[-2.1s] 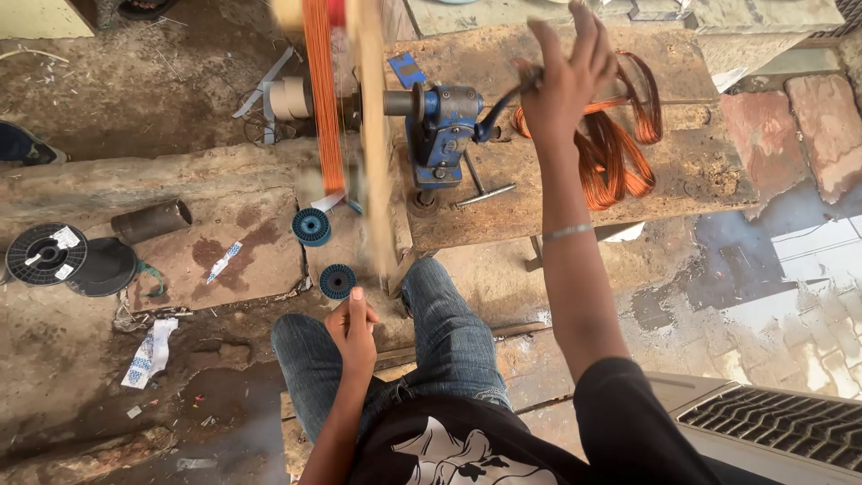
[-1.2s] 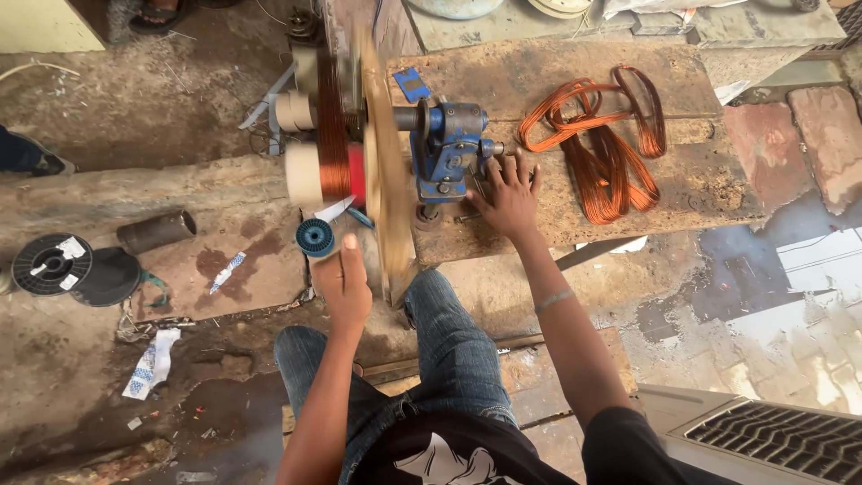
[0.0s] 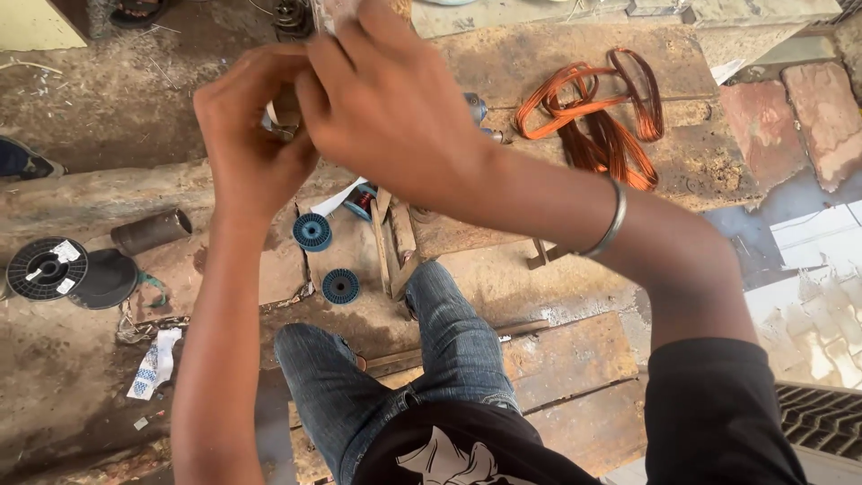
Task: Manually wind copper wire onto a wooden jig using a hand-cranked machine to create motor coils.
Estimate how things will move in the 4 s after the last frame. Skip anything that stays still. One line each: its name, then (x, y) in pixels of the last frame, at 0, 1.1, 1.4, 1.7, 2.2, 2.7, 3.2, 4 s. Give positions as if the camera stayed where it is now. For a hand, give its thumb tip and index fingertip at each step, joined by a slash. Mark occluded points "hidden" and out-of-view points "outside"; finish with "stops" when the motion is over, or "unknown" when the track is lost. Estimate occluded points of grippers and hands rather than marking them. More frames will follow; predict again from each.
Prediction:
wooden winding jig with cylindrical formers: (337, 105) (352, 121) (355, 124) (385, 108) (381, 121) (381, 121) (379, 115) (383, 96)
copper wire coil: hidden hidden hidden (335, 104) (330, 116) (330, 116) (330, 116) (313, 107)
left hand: (310, 102)/(316, 67) (288, 96)/(297, 73) (286, 88)/(302, 83) (326, 102)/(331, 109) (262, 62)/(316, 95) (333, 230)/(344, 231) (320, 148)/(331, 152) (323, 17)/(316, 47)
right hand: (354, 98)/(348, 69) (332, 90)/(316, 78) (308, 84)/(312, 79) (450, 214)/(461, 206) (434, 318)/(416, 343) (448, 167)/(460, 132) (421, 169)/(422, 169) (337, 160)/(319, 150)

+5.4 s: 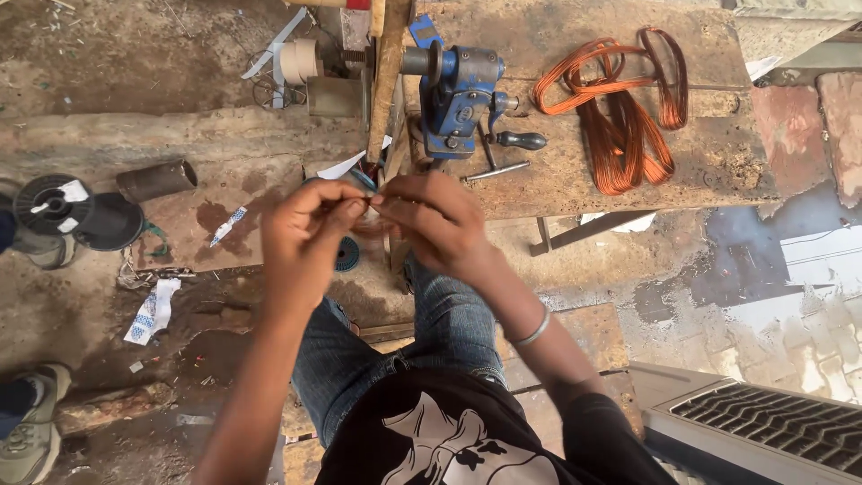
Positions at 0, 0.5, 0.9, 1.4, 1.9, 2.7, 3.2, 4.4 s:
blue winder crank with black handle: (517, 139) (517, 139) (517, 139) (517, 139) (517, 139) (517, 139) (516, 140) (532, 122)
copper wire coil: (377, 222) (382, 209) (388, 229) (334, 211) (387, 262) (561, 40) (600, 46) (605, 13)
left hand: (360, 204)/(366, 197) (376, 196)/(371, 192) (343, 204)/(379, 177) (363, 199)/(384, 194) (377, 210)/(376, 212) (321, 133)/(305, 85) (343, 46)/outside (354, 171)/(359, 162)
right hand: (377, 222)/(386, 202) (379, 183)/(388, 187) (402, 168)/(399, 166) (396, 194)/(405, 181) (387, 229)/(402, 211) (642, 172)/(632, 169) (503, 157)/(518, 136) (597, 35)/(597, 32)

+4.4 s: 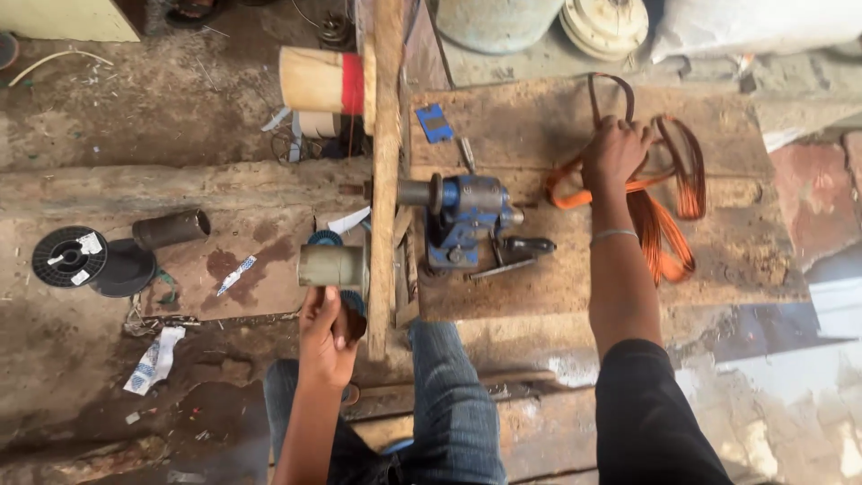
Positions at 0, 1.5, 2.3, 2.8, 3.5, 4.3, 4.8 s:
wooden winding jig with cylindrical formers: (382, 189) (366, 181) (365, 189) (373, 181) (383, 158) (374, 177) (370, 168)
blue winder crank with black handle: (523, 245) (490, 284) (519, 255) (519, 167) (497, 221) (526, 260) (528, 155)
copper wire coil: (612, 115) (528, 232) stops
copper wire coil: hidden hidden hidden hidden (342, 155) (332, 186) (331, 168)
left hand: (330, 290)/(339, 275) (329, 354)/(353, 364) (334, 354)/(355, 372) (329, 355)/(348, 379) (331, 359)/(331, 396) stops
right hand: (604, 129)/(604, 125) (463, 274)/(485, 283) (554, 212)/(549, 223) (538, 118)/(541, 95) (496, 211)/(496, 213) (553, 227)/(553, 255) (551, 128)/(542, 142)

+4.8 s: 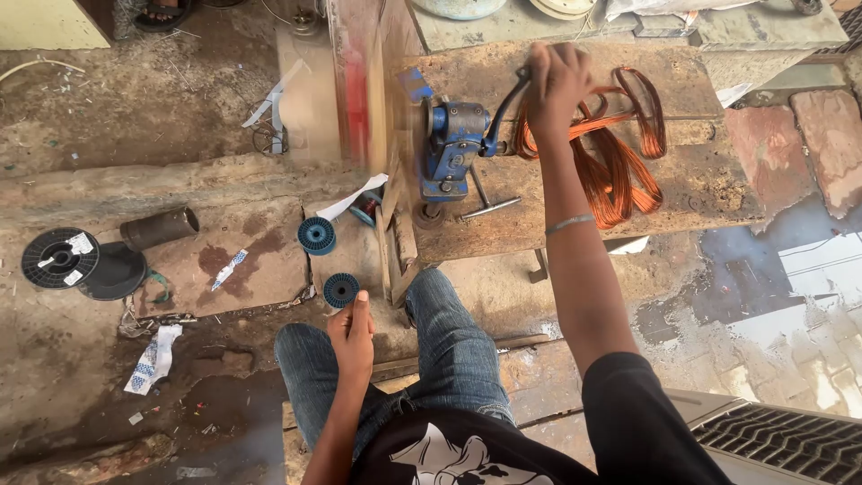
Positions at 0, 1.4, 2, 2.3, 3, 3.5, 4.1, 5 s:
blue winder crank with black handle: (524, 78) (539, 133) (502, 119) (493, 167) (536, 130) (499, 106) (505, 205) (501, 109)
right hand: (543, 48)/(533, 71) (585, 85)/(555, 119) (512, 125)/(505, 93) (490, 169)/(493, 161) (537, 102)/(538, 90) (510, 110)/(493, 57) (499, 209)/(511, 201) (511, 105)/(498, 74)

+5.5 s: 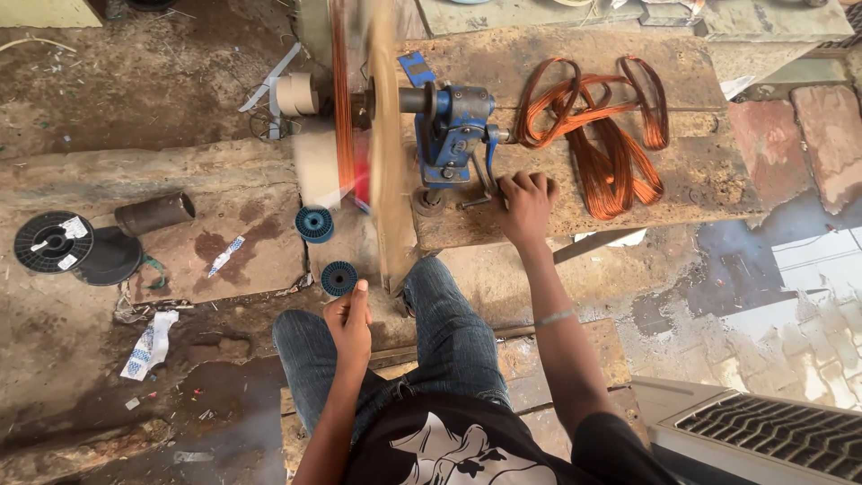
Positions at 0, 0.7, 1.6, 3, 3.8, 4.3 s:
blue winder crank with black handle: (498, 189) (539, 89) (494, 180) (506, 130) (540, 174) (529, 69)
right hand: (494, 192)/(501, 185) (549, 58)/(541, 53) (486, 184)/(494, 173) (494, 139)/(499, 94) (548, 154)/(552, 167) (525, 77)/(535, 27)

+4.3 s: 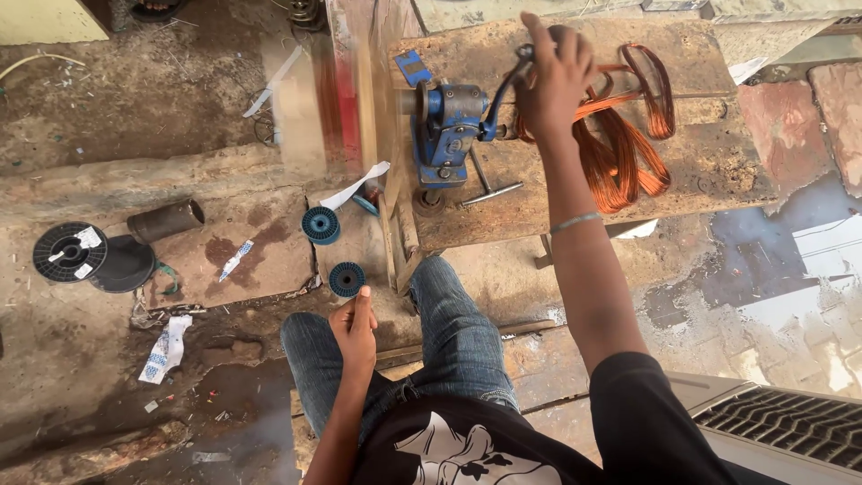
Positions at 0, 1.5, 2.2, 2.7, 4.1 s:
blue winder crank with black handle: (524, 61) (538, 96) (498, 140) (513, 194) (495, 179)
right hand: (521, 69)/(528, 18) (562, 63)/(544, 63) (478, 143)/(484, 115) (505, 190)/(517, 192) (472, 186)/(497, 168)

